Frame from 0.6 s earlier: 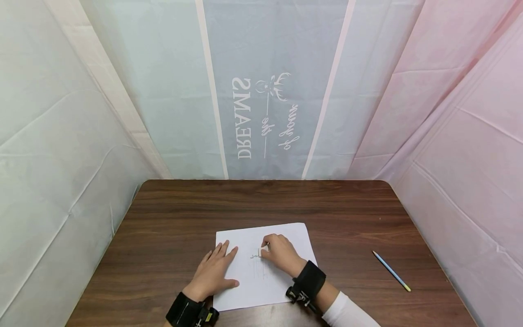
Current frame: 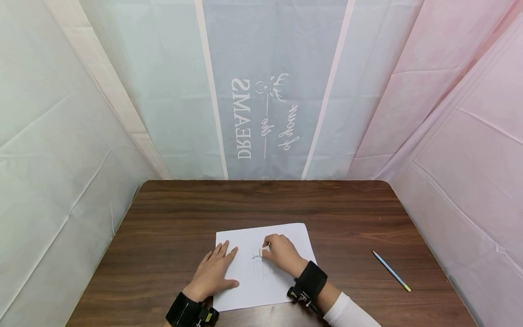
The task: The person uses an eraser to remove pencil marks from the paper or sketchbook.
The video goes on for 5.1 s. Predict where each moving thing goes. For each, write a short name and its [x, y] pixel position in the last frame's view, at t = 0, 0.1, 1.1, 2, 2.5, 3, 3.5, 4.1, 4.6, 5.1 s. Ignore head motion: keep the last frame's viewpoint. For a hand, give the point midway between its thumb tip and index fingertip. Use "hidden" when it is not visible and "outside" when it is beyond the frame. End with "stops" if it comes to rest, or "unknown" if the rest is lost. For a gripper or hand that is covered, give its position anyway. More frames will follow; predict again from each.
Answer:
small white eraser: [264, 250] [264, 250] [267, 249] [269, 249] [270, 249] [271, 249] [273, 249] [275, 249] stops
right hand: [267, 253] [267, 253] [269, 253] [272, 253] [274, 253] [275, 253] [277, 252] [278, 252] stops

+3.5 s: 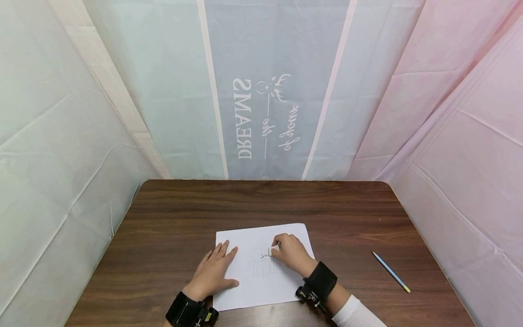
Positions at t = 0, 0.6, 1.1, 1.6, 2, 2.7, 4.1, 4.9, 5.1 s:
small white eraser: [273, 249] [275, 249] [277, 248] [278, 248] [280, 248] [283, 248] [274, 244] [247, 251] [244, 253]
right hand: [277, 252] [278, 252] [280, 252] [282, 252] [284, 252] [286, 252] [274, 246] [247, 254] [244, 256]

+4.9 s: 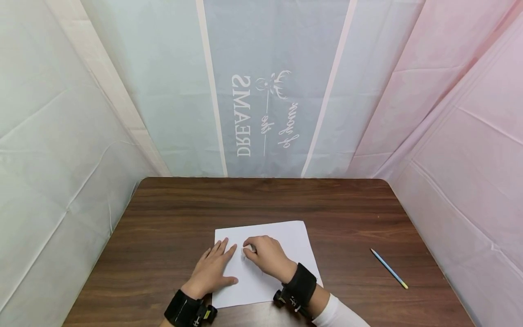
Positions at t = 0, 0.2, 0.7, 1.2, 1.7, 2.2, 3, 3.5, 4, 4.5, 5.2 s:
small white eraser: [246, 249] [243, 251] [244, 256] [245, 256] [246, 256] [248, 255] [251, 256] [254, 255] [257, 254] [259, 254] [261, 254]
right hand: [246, 251] [243, 253] [244, 257] [247, 258] [248, 257] [251, 258] [254, 258] [256, 257] [258, 257] [261, 257] [264, 256]

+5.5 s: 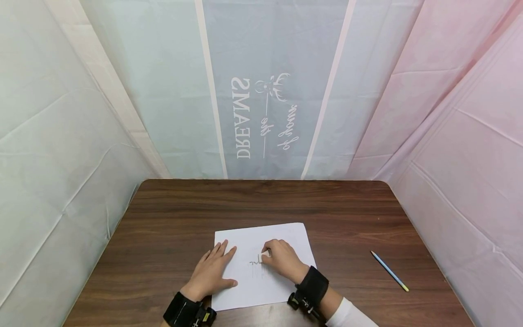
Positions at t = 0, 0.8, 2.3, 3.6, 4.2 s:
small white eraser: [263, 256] [269, 255] [277, 255] [283, 254] [278, 256]
right hand: [266, 258] [272, 258] [281, 257] [286, 257] [280, 257]

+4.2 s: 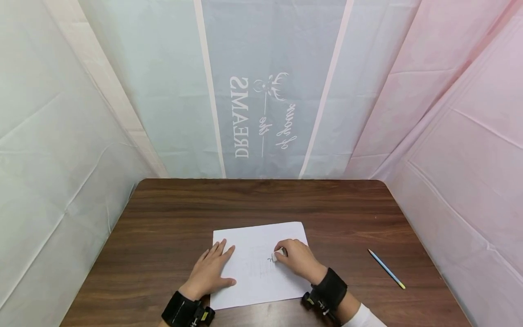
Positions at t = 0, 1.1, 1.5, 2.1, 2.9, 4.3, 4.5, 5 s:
small white eraser: [276, 254] [246, 260] [248, 263] [252, 264] [258, 264] [266, 263] stops
right hand: [279, 255] [247, 259] [250, 264] [256, 265] [262, 265] [269, 265] stops

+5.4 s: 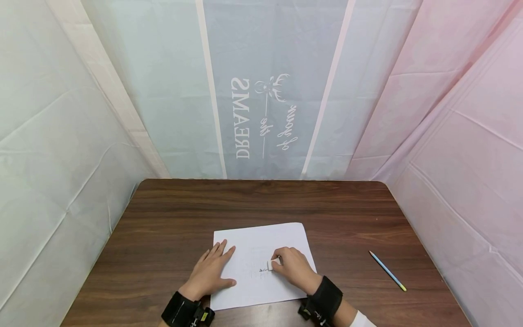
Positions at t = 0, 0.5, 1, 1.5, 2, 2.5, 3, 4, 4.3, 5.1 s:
small white eraser: [272, 263] [275, 264] [278, 263] [281, 263] [284, 263] [286, 263] [286, 263] [270, 261] [258, 262] [252, 271]
right hand: [276, 266] [279, 265] [282, 265] [286, 266] [288, 266] [291, 266] [289, 266] [272, 262] [260, 262] [254, 271]

